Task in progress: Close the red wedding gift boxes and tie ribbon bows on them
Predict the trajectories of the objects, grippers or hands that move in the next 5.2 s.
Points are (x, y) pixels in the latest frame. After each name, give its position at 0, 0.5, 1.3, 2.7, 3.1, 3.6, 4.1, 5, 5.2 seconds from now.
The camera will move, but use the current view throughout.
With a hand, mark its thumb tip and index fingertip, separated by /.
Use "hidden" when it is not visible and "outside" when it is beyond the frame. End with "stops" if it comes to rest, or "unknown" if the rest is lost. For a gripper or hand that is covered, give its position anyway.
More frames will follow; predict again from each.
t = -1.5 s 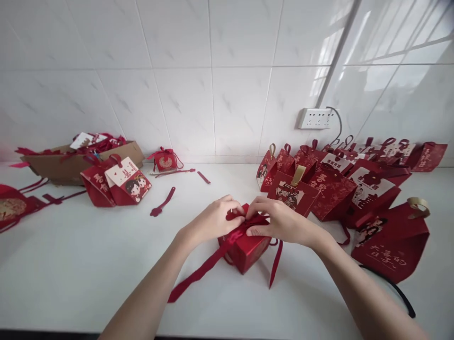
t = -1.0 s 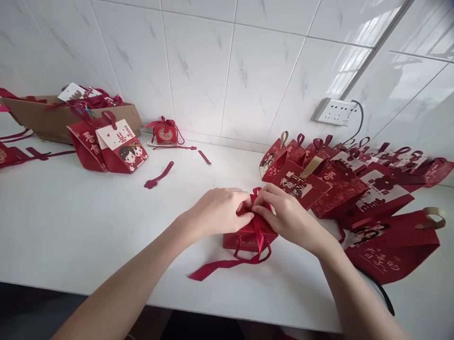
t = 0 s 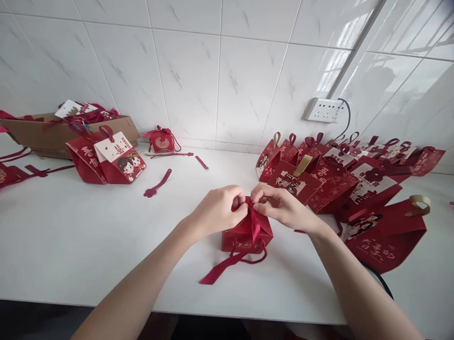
red satin ribbon: (252, 215) (233, 193) (258, 168) (266, 148) (263, 150) (260, 150) (251, 155) (254, 156) (254, 157)
left hand: (243, 206)/(239, 209) (217, 168)/(222, 178) (254, 111)/(256, 136) (267, 143)/(266, 147) (267, 154)/(268, 153) (270, 132)/(263, 165) (260, 128)/(246, 158) (261, 124)/(255, 155) (265, 126)/(256, 157)
right hand: (255, 207)/(257, 211) (255, 213)/(257, 215) (278, 142)/(276, 153) (270, 156)/(267, 167) (263, 152)/(276, 167) (269, 147)/(275, 148) (269, 164)/(263, 170) (263, 161)/(258, 145) (261, 163)/(254, 151)

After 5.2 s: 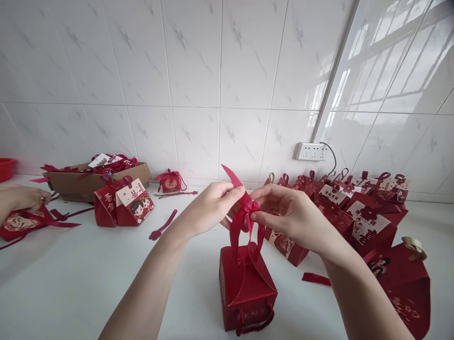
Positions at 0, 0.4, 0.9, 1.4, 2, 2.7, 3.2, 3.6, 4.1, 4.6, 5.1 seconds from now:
red square gift box with cord handles: (248, 287) (248, 287) (248, 287) (248, 287) (248, 287) (248, 287) (248, 287) (248, 287) (248, 287) (248, 297) (244, 288)
red satin ribbon: (245, 209) (246, 209) (245, 203) (246, 223) (246, 257) (247, 263) (247, 263) (253, 232) (250, 230) (245, 266) (245, 269)
left hand: (250, 187)/(248, 208) (253, 192)/(250, 213) (246, 189)/(242, 207) (215, 218)/(215, 228) (184, 257)/(178, 263) (177, 268)/(173, 271) (181, 230)/(179, 236) (242, 194)/(237, 207) (254, 188)/(239, 206) (169, 231)/(168, 238) (165, 274)/(166, 279)
right hand: (251, 214)/(246, 202) (258, 216)/(260, 217) (254, 212)/(248, 206) (279, 213)/(284, 212) (310, 251)/(315, 255) (331, 257)/(338, 263) (329, 229)/(331, 239) (262, 186)/(267, 201) (260, 168)/(265, 185) (344, 224)/(338, 232) (347, 289)/(355, 301)

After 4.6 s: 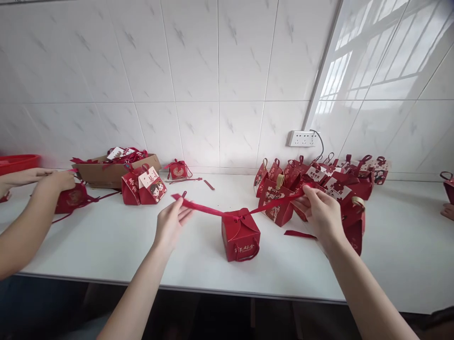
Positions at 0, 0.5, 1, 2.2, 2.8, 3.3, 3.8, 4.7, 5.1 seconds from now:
red square gift box with cord handles: (240, 236) (239, 236) (241, 240) (240, 242) (243, 244) (243, 245) stops
red satin ribbon: (238, 216) (240, 224) (242, 226) (240, 230) (244, 231) (238, 230) (237, 225) (239, 223) (241, 225)
left hand: (185, 198)/(185, 202) (183, 229)/(184, 233) (191, 235)/(183, 248) (226, 227)/(217, 238) (230, 234)/(221, 246) (227, 235)/(225, 235) (231, 224)/(231, 231) (239, 228)/(242, 233) (241, 222)/(242, 235)
right hand: (302, 184)/(302, 192) (307, 230)/(313, 239) (296, 238)/(310, 247) (259, 224)/(268, 239) (262, 226)/(262, 235) (243, 219)/(239, 223) (242, 222)/(239, 222) (244, 223)/(242, 226) (244, 221)/(243, 224)

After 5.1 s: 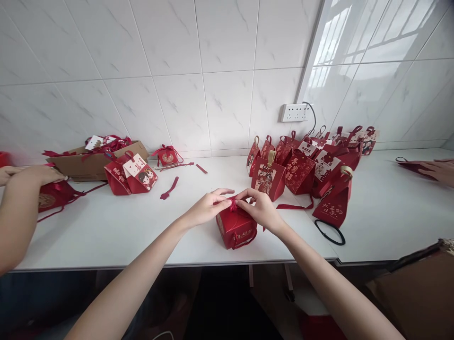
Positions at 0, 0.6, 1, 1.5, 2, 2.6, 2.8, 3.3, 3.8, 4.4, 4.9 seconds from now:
red satin ribbon: (233, 204) (233, 203) (234, 204) (233, 205) (234, 207) (234, 208) (235, 209) (235, 212) (235, 215) (236, 216) (235, 220)
left hand: (233, 201)/(235, 212) (231, 201)/(231, 214) (231, 202)/(238, 210) (227, 202)/(232, 214) (220, 207)/(219, 219) (223, 209)/(220, 220) (221, 211)/(219, 223) (220, 213)/(220, 223) (218, 214)/(220, 226) (216, 216)/(218, 228) (230, 200)/(227, 208)
right hand: (236, 200)/(235, 203) (244, 208)/(239, 209) (237, 206)/(237, 206) (241, 204)/(239, 207) (248, 200)/(248, 208) (242, 199)/(249, 211) (244, 200)/(248, 214) (248, 205)/(241, 210) (252, 211)/(256, 225) (254, 209)/(250, 220) (249, 233)/(257, 249)

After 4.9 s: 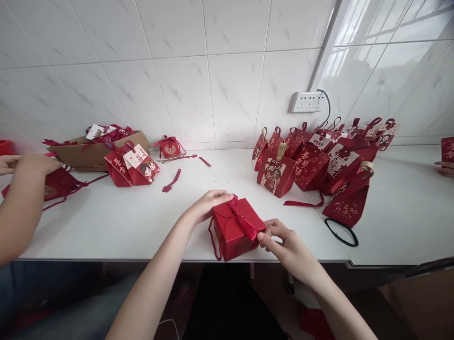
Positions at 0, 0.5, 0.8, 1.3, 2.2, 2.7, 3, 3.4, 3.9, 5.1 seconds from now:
red square gift box with cord handles: (237, 229) (236, 231) (234, 212) (236, 179) (243, 175) (242, 176) (237, 179) stops
red satin ribbon: (240, 216) (233, 223) (240, 208) (243, 179) (243, 172) (243, 174) (238, 179) (239, 182) (238, 181) (242, 180)
left hand: (235, 195)/(232, 203) (213, 204)/(214, 201) (228, 200)/(224, 190) (233, 175)/(227, 165) (232, 181)/(235, 185) (236, 187)/(238, 186) (228, 177)/(224, 168) (234, 179)/(229, 167) (234, 177)/(227, 167) (242, 178)/(232, 168)
right hand: (256, 232)/(263, 248) (260, 244)/(262, 209) (242, 227)/(245, 191) (242, 196)/(249, 161) (244, 188)/(257, 161) (244, 191)/(253, 162) (242, 195)/(248, 162) (244, 194)/(248, 162) (231, 194)/(239, 202) (252, 194)/(259, 204)

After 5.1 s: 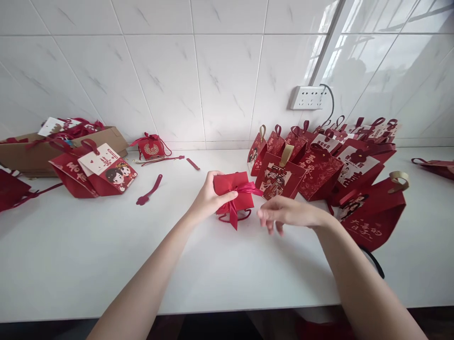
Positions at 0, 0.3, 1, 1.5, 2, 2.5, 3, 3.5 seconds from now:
red satin ribbon: (238, 194) (239, 195) (240, 205) (241, 206) (240, 206) (240, 205) (234, 196) (234, 194)
left hand: (238, 191)/(225, 177) (239, 194)/(225, 179) (239, 191)/(224, 179) (239, 192)/(225, 179) (240, 192)/(223, 179) (240, 192)/(224, 179) (217, 190)/(210, 195) (216, 187)/(207, 198)
right hand: (251, 215)/(260, 226) (254, 191)/(254, 192) (247, 222)/(256, 230) (254, 214)/(260, 227) (251, 204)/(256, 219) (249, 196)/(257, 206) (253, 196)/(262, 202) (252, 195)/(260, 199)

